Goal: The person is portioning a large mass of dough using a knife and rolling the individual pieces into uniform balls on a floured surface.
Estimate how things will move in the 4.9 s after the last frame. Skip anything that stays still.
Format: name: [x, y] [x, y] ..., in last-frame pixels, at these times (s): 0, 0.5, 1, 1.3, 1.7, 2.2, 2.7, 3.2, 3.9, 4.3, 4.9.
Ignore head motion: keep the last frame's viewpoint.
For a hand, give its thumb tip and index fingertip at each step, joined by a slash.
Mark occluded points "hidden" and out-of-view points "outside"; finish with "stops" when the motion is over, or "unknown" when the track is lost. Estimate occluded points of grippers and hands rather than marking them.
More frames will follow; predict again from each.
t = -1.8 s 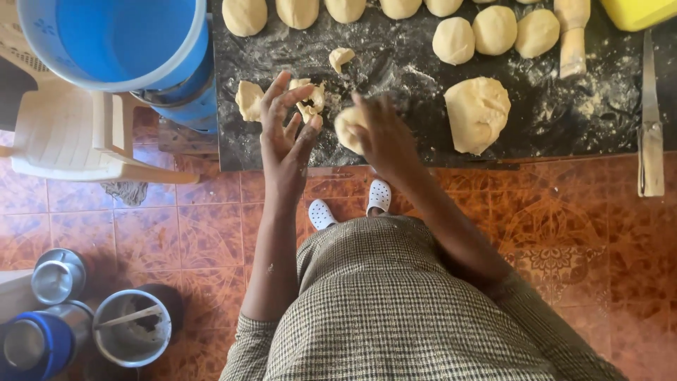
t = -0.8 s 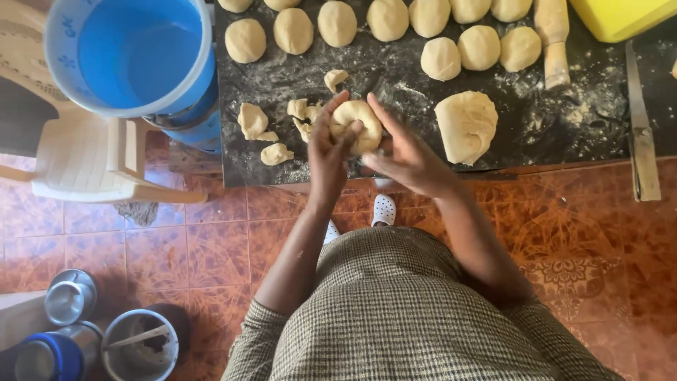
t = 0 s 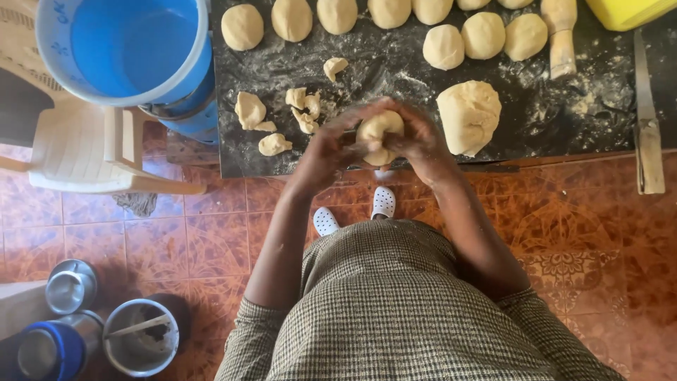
round dough ball: [380, 137] [379, 128] [341, 113] [350, 135] [385, 51] [395, 58] stops
bunch of dough scraps: [279, 111] [279, 111] [279, 111] [279, 111] [279, 111] [291, 113] [271, 103] [278, 115] [266, 122] stops
large dough lump: [469, 116] [469, 116] [469, 116] [469, 116] [469, 116] [469, 116] [469, 116] [469, 116] [469, 116] [462, 126] [440, 128]
wooden-handled knife: [646, 112] [646, 112] [646, 112] [646, 112] [646, 112] [646, 112] [646, 112] [646, 112] [646, 112] [656, 124] [474, 147]
left hand: [379, 146]/[383, 103] [388, 163]/[391, 103] [332, 103]/[344, 86] [337, 113]/[353, 108] [230, 106]/[207, 90] [323, 124]/[286, 80] [264, 91]/[264, 82] [267, 105]/[259, 84] [448, 107]/[518, 102] [453, 139]/[460, 100] [426, 148]/[418, 109]
right hand: [383, 138]/[378, 109] [381, 131]/[376, 100] [447, 144]/[360, 93] [336, 158]/[347, 105] [367, 76]/[385, 22] [300, 95]/[295, 67] [336, 122]/[333, 97] [295, 138]/[297, 128] [609, 167]/outside [625, 174]/[646, 157] [461, 222]/[481, 187]

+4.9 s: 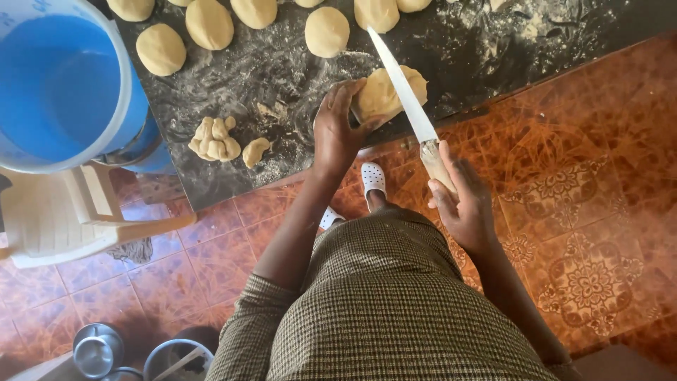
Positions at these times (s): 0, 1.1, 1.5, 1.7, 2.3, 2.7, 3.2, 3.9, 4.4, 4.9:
wooden-handled knife: [416, 114] [362, 105] [389, 151] [394, 145] [566, 68] outside outside stops
rounded dough portion: hidden hidden [365, 111] [362, 110] [321, 105] [306, 106] [299, 110] [289, 133] [289, 135] [300, 125]
left hand: [384, 119]/[363, 81] [367, 113]/[355, 93] [356, 113]/[354, 92] [353, 117]/[351, 91] [320, 129]/[315, 87] [299, 97]/[305, 80] [319, 135]/[279, 94] [294, 141]/[276, 123] [306, 143]/[285, 107] [301, 136]/[293, 106]
right hand: [436, 185]/[446, 145] [399, 150]/[390, 113] [420, 199]/[411, 163] [423, 192]/[414, 150] [559, 129]/[576, 90] [557, 51]/[574, 24] [371, 103]/[361, 88] [298, 158]/[292, 88] [297, 147]/[281, 76] [318, 132]/[298, 91]

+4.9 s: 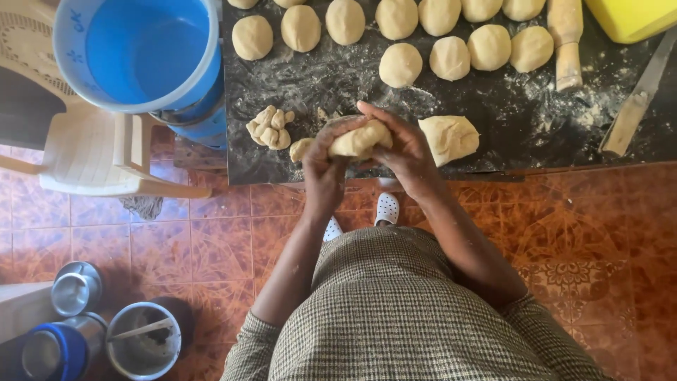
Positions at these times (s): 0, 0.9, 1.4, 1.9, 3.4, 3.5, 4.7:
rounded dough portion: [360, 140] [347, 137] [370, 135] [371, 138] [363, 136] [357, 145] [376, 141]
left hand: [358, 149]/[361, 121] [353, 148]/[349, 112] [364, 146]/[378, 113] [375, 158]/[367, 94] [374, 150]/[364, 110] [364, 142]/[364, 117] [368, 173]/[369, 121]
right hand: [372, 151]/[367, 111] [359, 169]/[359, 98] [369, 147]/[375, 87] [382, 144]/[385, 100] [365, 150]/[368, 108] [364, 165]/[362, 107] [376, 151]/[374, 113]

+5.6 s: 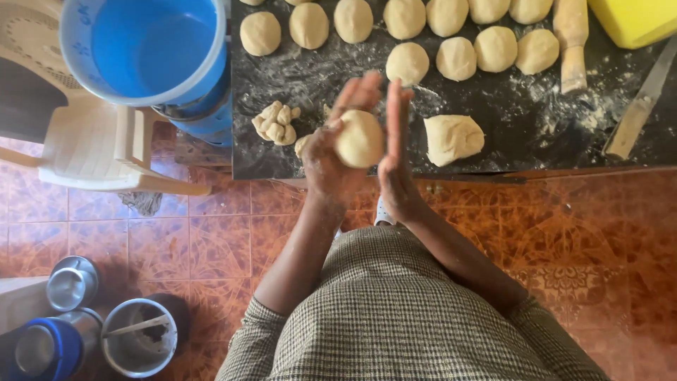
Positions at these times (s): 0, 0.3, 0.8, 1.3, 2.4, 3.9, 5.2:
large dough lump: [453, 139] [453, 139] [453, 139] [453, 139] [462, 134] [469, 136] [469, 136]
wooden-handled knife: [645, 97] [645, 97] [645, 97] [645, 97] [480, 161] [652, 155] [646, 103]
rounded dough portion: [359, 139] [356, 148] [352, 61] [361, 66] stops
irregular dough portion: hidden hidden hidden hidden hidden [329, 91] [375, 148]
left hand: [331, 115]/[352, 82] [352, 129]/[350, 93] [250, 116]/[228, 87] [399, 150]/[389, 105] [451, 158]/[454, 125] [327, 102]/[328, 72] [375, 150]/[372, 123]
right hand: [392, 175]/[391, 100] [358, 171]/[369, 106] [333, 73]/[335, 41] [459, 146]/[489, 103] [479, 214]/[489, 178] [626, 205]/[650, 176] [389, 180]/[395, 113]

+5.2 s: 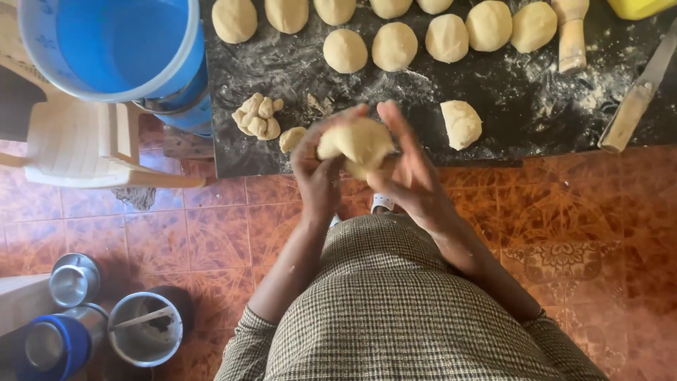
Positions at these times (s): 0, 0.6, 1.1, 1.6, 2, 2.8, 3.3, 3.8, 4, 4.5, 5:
wooden-handled knife: [646, 84] [646, 84] [646, 84] [646, 84] [646, 84] [646, 84] [646, 84] [646, 84] [646, 84] [658, 81] [469, 181]
irregular dough portion: [358, 144] [364, 143] [366, 137] [371, 143] [379, 145] [369, 159] [363, 174] [367, 157] [364, 118] [381, 140] [375, 134]
left hand: [358, 145]/[354, 117] [362, 152]/[367, 128] [363, 150]/[356, 113] [371, 161]/[364, 110] [388, 163]/[387, 131] [371, 159]/[379, 127] [365, 164]/[386, 146] [363, 155]/[367, 131] [357, 134]/[363, 110] [376, 141]/[388, 125] [386, 144]/[374, 119]
right hand: [373, 178]/[378, 105] [360, 153]/[364, 108] [363, 151]/[367, 107] [370, 155]/[376, 103] [381, 163]/[389, 108] [374, 197]/[368, 130] [360, 208]/[356, 133] [384, 185]/[369, 120] [470, 138]/[492, 100] [642, 112]/[675, 94] [485, 236]/[493, 194]

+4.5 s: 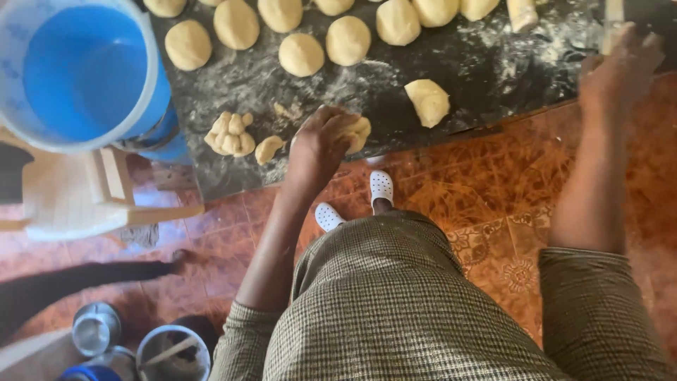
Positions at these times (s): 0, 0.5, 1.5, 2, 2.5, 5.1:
wooden-handled knife: [615, 21] [444, 155] [398, 202] [465, 127] [618, 64] [635, 13]
irregular dough portion: [351, 132] [346, 128] [348, 134] [302, 124] [302, 130] [325, 109]
left hand: [346, 135]/[355, 117] [358, 135]/[342, 114] [352, 132]/[343, 122] [289, 126]/[298, 99] [299, 140]/[296, 115] [319, 91]/[338, 74]
right hand: [606, 55]/[634, 30] [470, 206]/[471, 163] [410, 239]/[403, 202] [490, 190]/[490, 157] [591, 107]/[625, 75] unknown

